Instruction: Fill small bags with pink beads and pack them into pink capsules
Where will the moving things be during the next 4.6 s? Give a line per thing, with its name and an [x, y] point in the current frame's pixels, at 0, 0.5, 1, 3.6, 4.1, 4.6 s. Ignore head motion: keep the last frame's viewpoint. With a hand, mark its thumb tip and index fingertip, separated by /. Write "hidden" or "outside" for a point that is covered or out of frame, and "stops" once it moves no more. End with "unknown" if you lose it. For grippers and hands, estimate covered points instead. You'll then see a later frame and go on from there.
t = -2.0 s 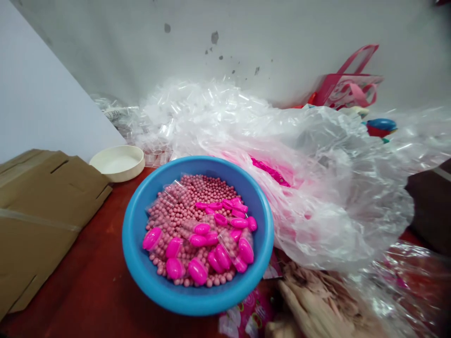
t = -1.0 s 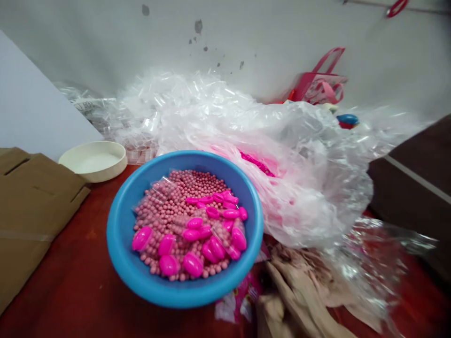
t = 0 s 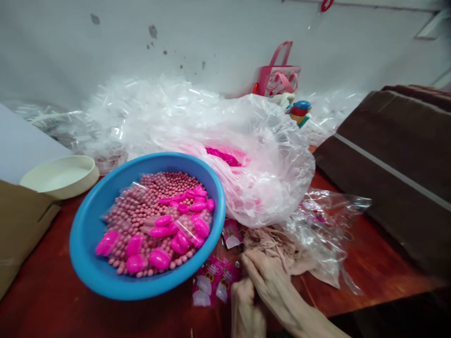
clear container of pink beads: hidden hidden hidden [168, 180] [153, 180] [161, 217]
pink flip-top cap: hidden hidden hidden [182, 172] [169, 174] [190, 185]
left hand: [265, 287]/[274, 286] [268, 281]/[280, 293] [256, 292]/[244, 256] [178, 180]/[178, 177] [165, 189]/[162, 171] [168, 221]/[169, 215]
right hand: [241, 257]/[247, 273] [255, 269]/[253, 278] [256, 243]/[236, 261] [178, 178]/[179, 172] [163, 175]/[164, 179] [188, 185]/[187, 185]

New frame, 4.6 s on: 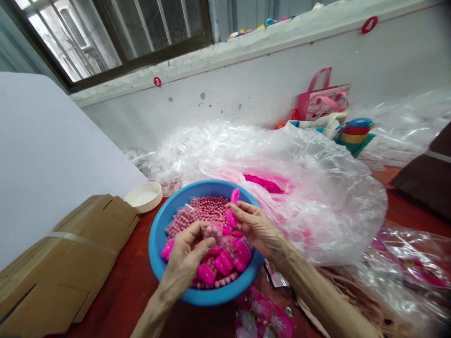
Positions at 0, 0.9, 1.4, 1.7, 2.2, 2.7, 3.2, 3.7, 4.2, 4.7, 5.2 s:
clear container of pink beads: [211, 232] [249, 285] [276, 319] [303, 337] outside outside outside outside outside outside outside
pink flip-top cap: [233, 208] [272, 263] [311, 309] [329, 332] outside outside outside outside outside [325, 336] [319, 329]
left hand: [216, 236]/[217, 232] [252, 291]/[256, 274] [285, 322]/[291, 313] [310, 332]/[315, 326] outside/[321, 335] outside outside outside [328, 337]/outside [310, 328]/outside [305, 325]/[304, 329]
right hand: [231, 208]/[229, 208] [261, 255]/[269, 253] [289, 286]/[309, 316] [314, 311]/[328, 337] [322, 326]/outside outside outside outside [331, 330]/outside [303, 308]/outside outside/[313, 314]

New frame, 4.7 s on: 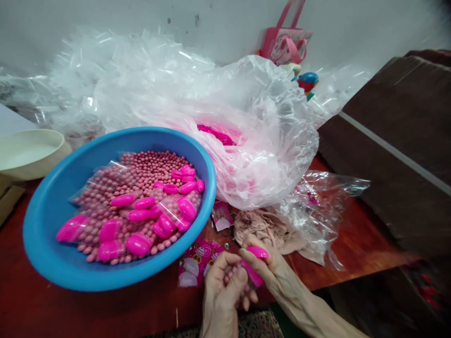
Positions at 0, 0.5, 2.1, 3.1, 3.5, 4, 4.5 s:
clear container of pink beads: [238, 281] [235, 278] hidden hidden [266, 308] outside [238, 335]
pink flip-top cap: [254, 264] [253, 266] hidden [254, 280] [266, 285] [259, 314] [241, 298]
left hand: [244, 263]/[243, 267] [241, 266]/[238, 263] [256, 277]/[267, 272] [254, 276]/[265, 276] [279, 309]/[258, 265] outside/[261, 302] [248, 329]/[230, 276]
right hand: [240, 250]/[248, 265] [275, 282]/[250, 257] [244, 254]/[239, 259] [242, 234]/[241, 253] [245, 242]/[239, 260] [234, 246]/[225, 268] [218, 236]/[207, 260]

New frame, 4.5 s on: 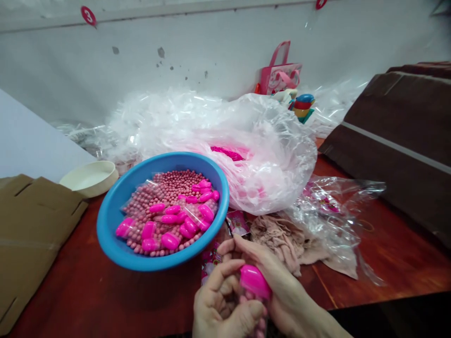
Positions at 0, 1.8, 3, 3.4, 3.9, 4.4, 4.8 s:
pink flip-top cap: [255, 281] [230, 261] hidden hidden hidden hidden hidden
clear container of pink beads: [149, 189] [149, 189] hidden [153, 186] [153, 182] [153, 184] [189, 205]
pink flip-top cap: hidden hidden hidden hidden [184, 173] [178, 176] [194, 191]
right hand: [233, 233]/[225, 250] [230, 262]/[218, 253] [188, 185]/[189, 183] [189, 190]/[189, 186] [180, 178]/[181, 176] [175, 172]/[178, 181] [187, 192]/[181, 197]

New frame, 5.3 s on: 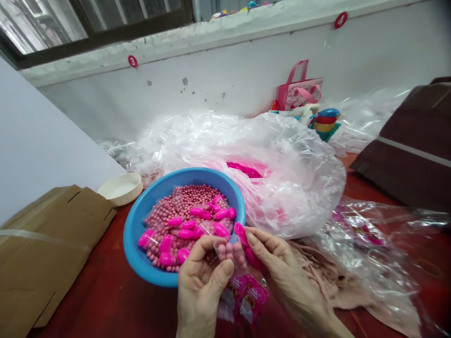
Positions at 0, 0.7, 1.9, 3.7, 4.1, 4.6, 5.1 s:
clear container of pink beads: [229, 253] [262, 289] [273, 311] hidden hidden hidden hidden
pink flip-top cap: [245, 243] [275, 257] [293, 304] [307, 334] [305, 331] [304, 327] [302, 323]
left hand: [235, 259]/[226, 245] [265, 293]/[264, 286] [285, 313]/[283, 307] [303, 331]/[312, 335] [297, 318]/[309, 336] [296, 313]/outside [298, 329]/[309, 332]
right hand: [244, 236]/[236, 229] [278, 250]/[271, 241] [298, 313]/[287, 292] [293, 288]/[296, 307] [281, 283]/[282, 303] [279, 284]/[283, 305] [280, 266]/[277, 291]

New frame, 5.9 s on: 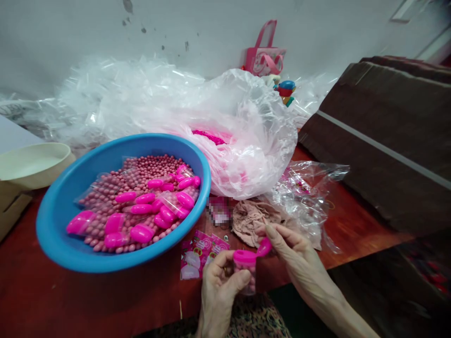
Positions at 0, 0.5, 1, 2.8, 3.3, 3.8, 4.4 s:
clear container of pink beads: [246, 277] hidden hidden [243, 276] [243, 262] hidden hidden
pink flip-top cap: [252, 253] [254, 260] hidden [241, 253] [242, 250] [259, 267] [268, 272]
left hand: [251, 270]/[248, 264] [249, 266]/[258, 260] [246, 260]/[254, 278] [247, 263]/[229, 245] [243, 259]/[238, 243] [256, 263]/[263, 268] [253, 270]/[267, 263]
right hand: [266, 225]/[258, 234] [241, 233]/[238, 250] [242, 240]/[233, 243] unknown

